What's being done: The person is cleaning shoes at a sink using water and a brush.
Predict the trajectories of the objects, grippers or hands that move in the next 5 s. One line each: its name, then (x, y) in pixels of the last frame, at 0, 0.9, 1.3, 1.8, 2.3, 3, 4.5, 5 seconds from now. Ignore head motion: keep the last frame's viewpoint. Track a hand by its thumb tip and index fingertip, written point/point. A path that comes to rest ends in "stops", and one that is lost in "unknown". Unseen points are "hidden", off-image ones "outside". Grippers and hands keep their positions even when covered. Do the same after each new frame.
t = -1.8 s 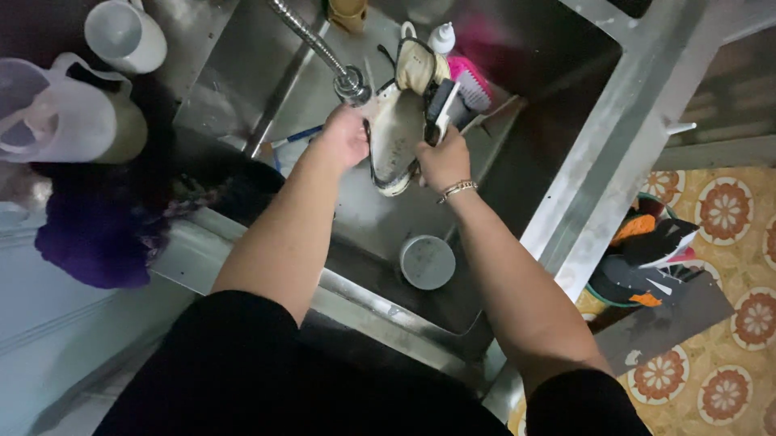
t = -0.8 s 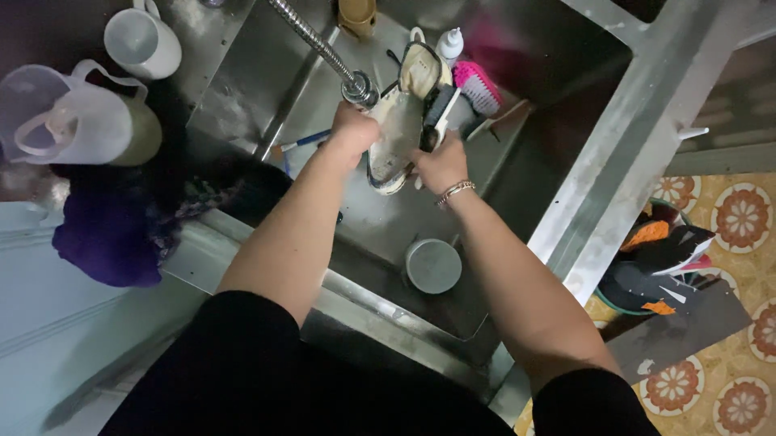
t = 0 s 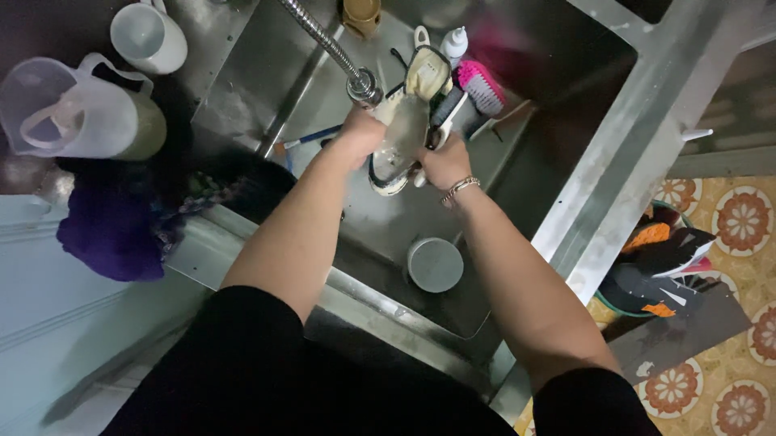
black patterned canvas sneaker with cream sole: (406, 121) (410, 114) (407, 102) (422, 111) (483, 76) (602, 54) (516, 137) (490, 158)
white-handled scrub brush with dark bristles: (447, 117) (451, 116) (441, 114) (464, 115) (524, 99) (638, 116) (591, 186) (564, 198)
left hand: (388, 125)/(388, 108) (399, 136)/(394, 113) (404, 94)/(392, 97) (400, 137)/(393, 115) (426, 129)/(428, 101) (354, 77)/(349, 63) (367, 288)/(362, 261) (361, 286)/(357, 281)
right hand: (413, 148)/(427, 145) (415, 152)/(420, 138) (407, 152)/(417, 135) (422, 150)/(424, 134) (464, 118)/(484, 97) (557, 90)/(581, 82) (538, 184)/(546, 169) (517, 200)/(524, 185)

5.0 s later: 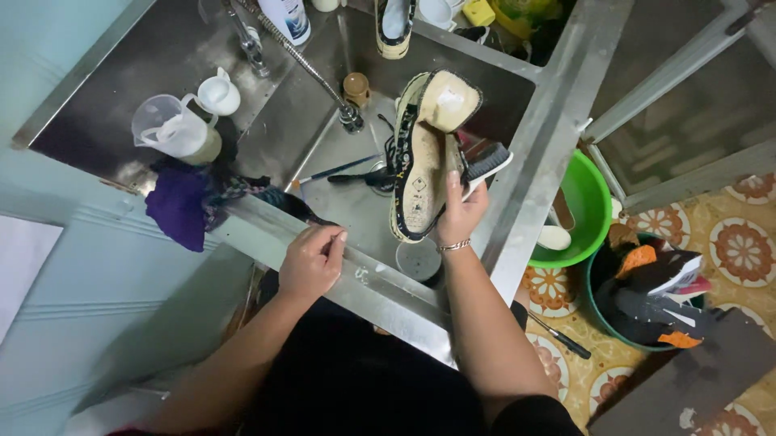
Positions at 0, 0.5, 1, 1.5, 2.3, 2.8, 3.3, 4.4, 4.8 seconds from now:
black patterned canvas sneaker with cream sole: (428, 150) (432, 149) (426, 151) (412, 154) (402, 161) (400, 164) (375, 159) (389, 174) (383, 175)
white-handled scrub brush with dark bristles: (485, 170) (487, 171) (480, 171) (463, 176) (463, 170) (461, 168) (434, 186) (431, 172) (423, 171)
left hand: (345, 235)/(342, 233) (343, 236)/(342, 231) (345, 236)/(342, 233) (345, 237)/(342, 234) (345, 236)/(341, 234) (343, 235)/(340, 233) (351, 221)/(327, 187) (345, 188)/(346, 168) (358, 188)/(368, 191)
right hand: (453, 175)/(457, 167) (455, 174)/(458, 167) (446, 175)/(453, 177) (432, 178)/(448, 168) (433, 178)/(438, 181) (434, 180)/(435, 185) (389, 191)/(413, 172) (391, 187)/(395, 171) (383, 196)/(391, 172)

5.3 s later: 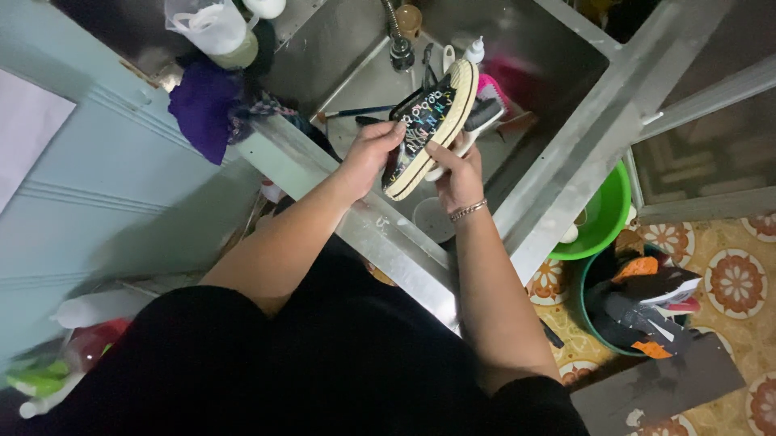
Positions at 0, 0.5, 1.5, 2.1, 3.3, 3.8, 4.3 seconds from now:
black patterned canvas sneaker with cream sole: (430, 127) (450, 139) (489, 91) (492, 99) (476, 95) (463, 98) (616, 65)
white-handled scrub brush with dark bristles: (477, 126) (506, 127) (526, 106) (534, 125) (552, 103) (550, 109) (574, 196)
left hand: (401, 127)/(417, 134) (443, 161)/(425, 161) (449, 139)/(457, 93) (459, 114)/(463, 85) (440, 101)/(455, 76) (454, 101)/(462, 70) (609, 41)/(602, 48)
right hand: (429, 148)/(435, 122) (457, 120)/(472, 122) (469, 126)/(490, 113) (483, 129)/(498, 111) (474, 119)/(521, 83) (476, 123)/(525, 79) (543, 192)/(553, 200)

